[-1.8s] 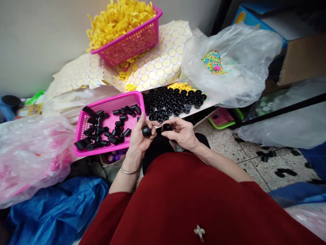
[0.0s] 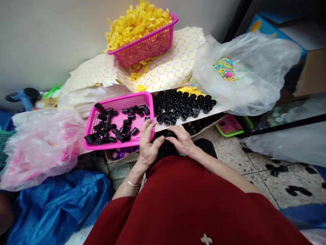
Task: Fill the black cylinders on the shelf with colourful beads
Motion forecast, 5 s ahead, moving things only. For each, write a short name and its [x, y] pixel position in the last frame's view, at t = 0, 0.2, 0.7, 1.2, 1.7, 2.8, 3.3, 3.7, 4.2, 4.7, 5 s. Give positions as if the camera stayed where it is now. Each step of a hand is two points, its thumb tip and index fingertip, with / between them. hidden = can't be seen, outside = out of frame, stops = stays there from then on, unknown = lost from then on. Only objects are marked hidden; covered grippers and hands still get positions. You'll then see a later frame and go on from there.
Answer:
black plastic cylinder: [170, 135] [160, 132] [159, 123] [166, 121] hidden hidden hidden hidden hidden hidden hidden
black plastic cylinder: hidden hidden [101, 134] [111, 122] [145, 128] [170, 130] [129, 115] [150, 123] [171, 127] hidden hidden
black plastic cylinder: hidden hidden hidden hidden [159, 125] [188, 128] [183, 128] [175, 130] [191, 137] [191, 124] [189, 120]
left hand: [163, 137]/[156, 122] [117, 122]/[115, 122] [110, 136]/[101, 133] [122, 126]/[114, 117] [145, 125]/[148, 114] [169, 122]/[177, 118] [137, 118]/[127, 110] [148, 122]/[153, 114] [170, 122]/[171, 124] [182, 138]/[179, 134] [141, 132]/[139, 133]
right hand: [166, 137]/[166, 130] [160, 135]/[157, 131] [159, 130]/[154, 127] [166, 131]/[163, 127] [157, 131]/[155, 122] [194, 128]/[189, 123] [186, 127]/[184, 123] [178, 127]/[174, 124] [187, 125]/[186, 129] [188, 125]/[188, 122] [185, 120]/[188, 120]

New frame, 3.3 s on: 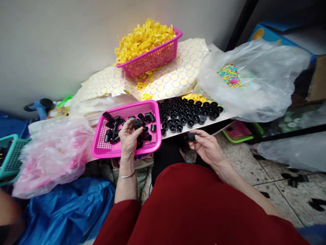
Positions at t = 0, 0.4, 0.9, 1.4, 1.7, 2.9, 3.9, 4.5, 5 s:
black plastic cylinder: [137, 124] [158, 132] [179, 135] hidden hidden hidden hidden hidden hidden
black plastic cylinder: [191, 137] [183, 139] [200, 146] [199, 132] [196, 127] [183, 150] [190, 142] [187, 142] [213, 125]
black plastic cylinder: hidden hidden hidden hidden hidden [137, 135] [171, 141] [179, 140] hidden
left hand: [144, 127]/[135, 119] [157, 132]/[161, 124] [178, 131]/[178, 132] [191, 147]/[187, 143] [149, 141]/[146, 141] [140, 137]/[138, 133] [168, 144]/[170, 137] [181, 143]/[179, 136] [179, 145]/[177, 139]
right hand: [194, 136]/[192, 131] [186, 136]/[182, 133] [195, 134]/[194, 137] [195, 133]/[195, 130] [192, 127]/[195, 127] [184, 147]/[182, 143] [187, 148]/[185, 137] [182, 148]/[179, 137] [207, 127]/[209, 122]

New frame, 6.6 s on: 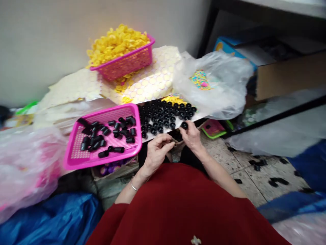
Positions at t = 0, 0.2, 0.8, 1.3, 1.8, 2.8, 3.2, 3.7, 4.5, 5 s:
black plastic cylinder: [184, 126] [180, 124] [178, 122] [178, 122] hidden hidden hidden hidden hidden hidden
black plastic cylinder: hidden hidden [117, 134] [117, 132] [133, 132] [160, 138] [163, 137] [169, 141] [167, 140] hidden
black plastic cylinder: hidden hidden hidden hidden hidden [169, 141] [178, 134] [179, 134] [173, 138] [169, 138]
left hand: [175, 142]/[172, 139] [129, 140]/[127, 139] [120, 138]/[119, 133] [118, 138]/[120, 131] [136, 140]/[135, 128] [168, 140]/[162, 133] [171, 142]/[167, 133] [178, 148]/[172, 139] [174, 144]/[169, 134] [164, 149]/[165, 141]
right hand: [181, 127]/[182, 121] [179, 125]/[180, 118] [177, 130]/[179, 122] [167, 136]/[166, 130] [151, 142]/[149, 135] [168, 145]/[162, 138] [177, 136]/[178, 130] [182, 133]/[182, 129] [171, 142]/[169, 133] [168, 143]/[168, 131]

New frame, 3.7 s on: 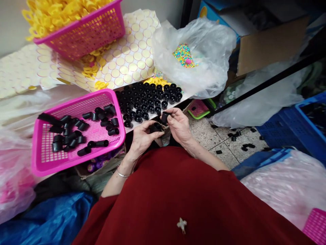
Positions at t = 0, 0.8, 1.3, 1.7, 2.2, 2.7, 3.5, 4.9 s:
black plastic cylinder: [165, 118] [159, 123] [155, 124] [165, 114] [173, 108] [170, 105] hidden hidden
black plastic cylinder: hidden hidden hidden hidden hidden hidden [86, 129] [103, 124]
left hand: [165, 133]/[158, 124] [161, 129]/[154, 119] [152, 136]/[151, 127] [146, 139]/[148, 137] [154, 131]/[155, 128] [162, 128]/[160, 119] [92, 132]/[90, 130] [106, 132]/[103, 117]
right hand: [167, 116]/[167, 112] [157, 127]/[154, 118] [155, 129]/[154, 117] [162, 117]/[161, 110] [170, 111]/[172, 105] [166, 107]/[173, 105] [157, 120]/[161, 119] [123, 129]/[117, 119]

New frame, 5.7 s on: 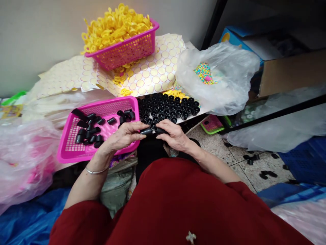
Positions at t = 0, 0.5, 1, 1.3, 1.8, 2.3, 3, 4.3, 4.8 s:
black plastic cylinder: [146, 131] [149, 132] [150, 134] [150, 133] [151, 133] [153, 135] [150, 135] [161, 143] [164, 142]
black plastic cylinder: [159, 129] [161, 132] [161, 133] [162, 132] [163, 132] [166, 134] [163, 132] [169, 140] [172, 138]
left hand: [147, 137]/[151, 129] [150, 137]/[155, 132] [150, 136]/[153, 129] [150, 136]/[153, 128] [151, 135]/[153, 128] [149, 136]/[153, 130] [149, 135]/[153, 128] [119, 131]/[123, 125] [108, 126]/[109, 125]
right hand: [157, 136]/[153, 128] [158, 136]/[153, 129] [158, 138]/[154, 130] [159, 137]/[155, 129] [160, 138]/[156, 130] [161, 143]/[160, 129] [164, 140]/[162, 127] [159, 148]/[160, 139] [164, 146]/[165, 138]

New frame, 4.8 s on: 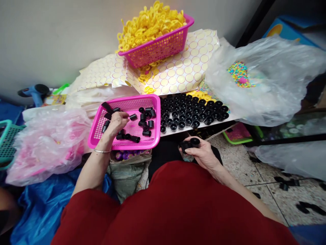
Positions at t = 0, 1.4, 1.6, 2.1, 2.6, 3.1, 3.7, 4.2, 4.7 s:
black plastic cylinder: [185, 145] [187, 146] [185, 146] [189, 145] [189, 145] [192, 146] hidden hidden hidden
black plastic cylinder: [195, 142] [196, 144] [194, 143] [199, 143] [200, 142] [204, 148] [199, 146] [202, 139] [185, 150]
black plastic cylinder: hidden hidden hidden hidden [130, 124] [180, 139] [187, 142] [182, 137] [169, 154]
right hand: [184, 149]/[186, 141] [186, 150]/[188, 143] [185, 150]/[187, 142] [187, 151]/[189, 140] [188, 152]/[191, 139] [192, 154]/[193, 143] [188, 152]/[191, 145] [192, 145]/[194, 138] [181, 155]/[180, 149]

